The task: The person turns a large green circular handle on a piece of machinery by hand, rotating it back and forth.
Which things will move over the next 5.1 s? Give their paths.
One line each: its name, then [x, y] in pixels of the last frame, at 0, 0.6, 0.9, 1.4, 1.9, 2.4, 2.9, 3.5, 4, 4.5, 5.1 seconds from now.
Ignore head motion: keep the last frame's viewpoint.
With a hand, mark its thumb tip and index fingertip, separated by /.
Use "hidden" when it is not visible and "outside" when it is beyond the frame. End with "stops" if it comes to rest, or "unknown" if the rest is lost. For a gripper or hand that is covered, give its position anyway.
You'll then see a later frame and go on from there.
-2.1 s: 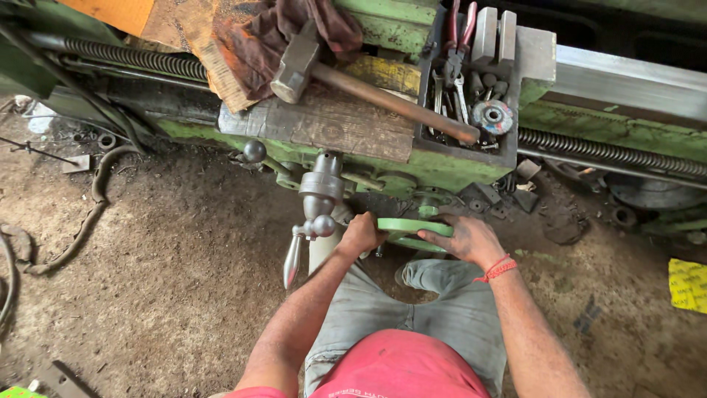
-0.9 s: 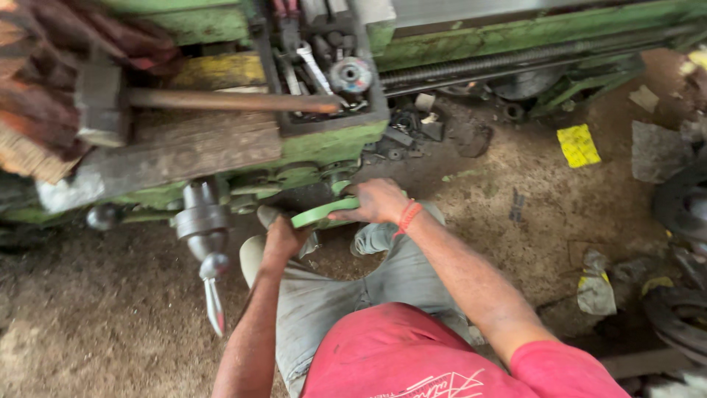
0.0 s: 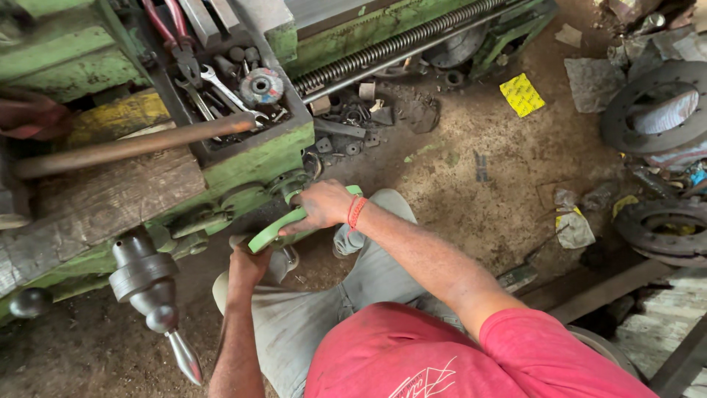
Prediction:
right hand: [286, 237]/[306, 212] [280, 242]/[299, 216] [276, 242]/[295, 214] [270, 245]/[287, 218] [266, 247]/[283, 220] [263, 248]/[277, 219] stops

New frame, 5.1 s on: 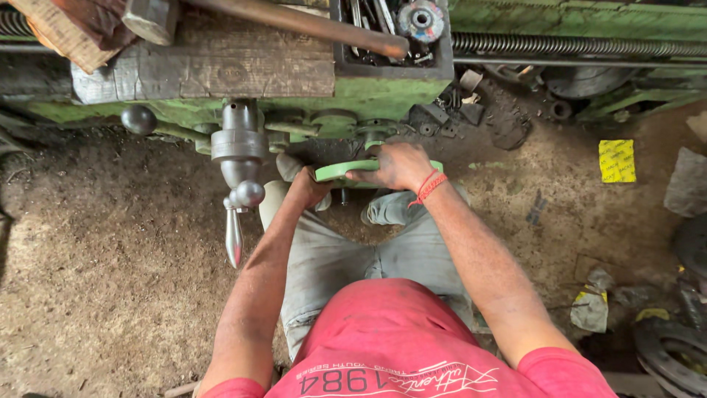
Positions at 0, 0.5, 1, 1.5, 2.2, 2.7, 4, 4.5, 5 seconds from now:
left hand: [334, 180]/[331, 176] [345, 182]/[331, 160] [363, 186]/[350, 166] [375, 182]/[332, 142] [371, 180]/[339, 157] [368, 180]/[343, 160] [372, 174]/[337, 137] [366, 175]/[340, 157] [366, 176]/[340, 154]
right hand: [350, 180]/[371, 163] [347, 180]/[368, 164] [348, 178]/[362, 150] [349, 167]/[363, 150] [384, 174]/[387, 163] [374, 177]/[383, 163] [371, 178]/[379, 159] [367, 177]/[377, 160] [365, 178]/[376, 160]

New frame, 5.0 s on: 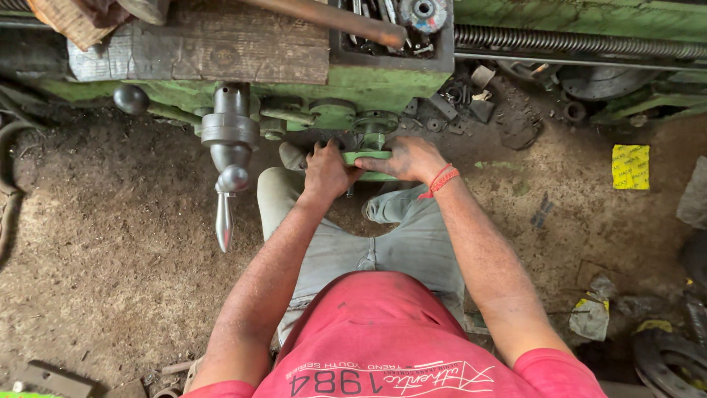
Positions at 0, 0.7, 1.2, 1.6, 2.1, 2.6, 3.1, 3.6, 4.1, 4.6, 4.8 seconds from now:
right hand: [359, 169]/[372, 152] [357, 169]/[371, 154] [357, 170]/[369, 152] [357, 170]/[370, 154] [351, 168]/[364, 151] [348, 167]/[361, 151] [347, 169]/[366, 154] stops

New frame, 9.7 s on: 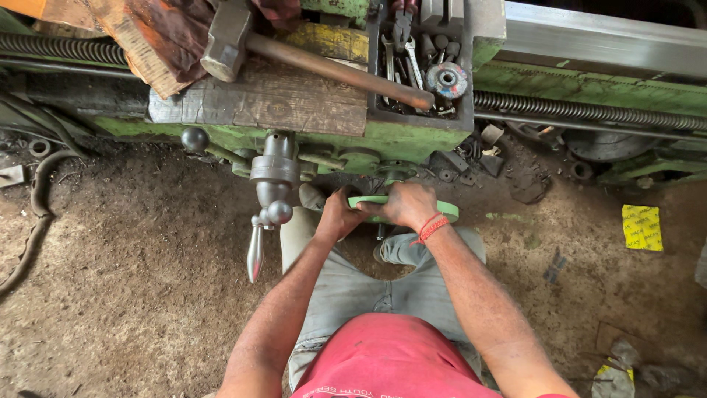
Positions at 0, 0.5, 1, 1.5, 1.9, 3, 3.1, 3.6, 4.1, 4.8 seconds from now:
left hand: [370, 205]/[358, 193] [368, 206]/[358, 194] [368, 206]/[357, 193] [367, 206]/[359, 195] [367, 206]/[359, 194] [361, 202]/[358, 192] [360, 202]/[358, 192] [366, 204]/[359, 194] [370, 211]/[362, 191] [374, 211]/[348, 178]
right hand: [360, 211]/[397, 206] [360, 211]/[396, 205] [358, 211]/[394, 204] [357, 211]/[392, 204] [357, 211]/[394, 203] [356, 210]/[391, 202] [355, 209]/[391, 203] [357, 208]/[390, 197] [405, 215]/[406, 196] [396, 214]/[409, 206]

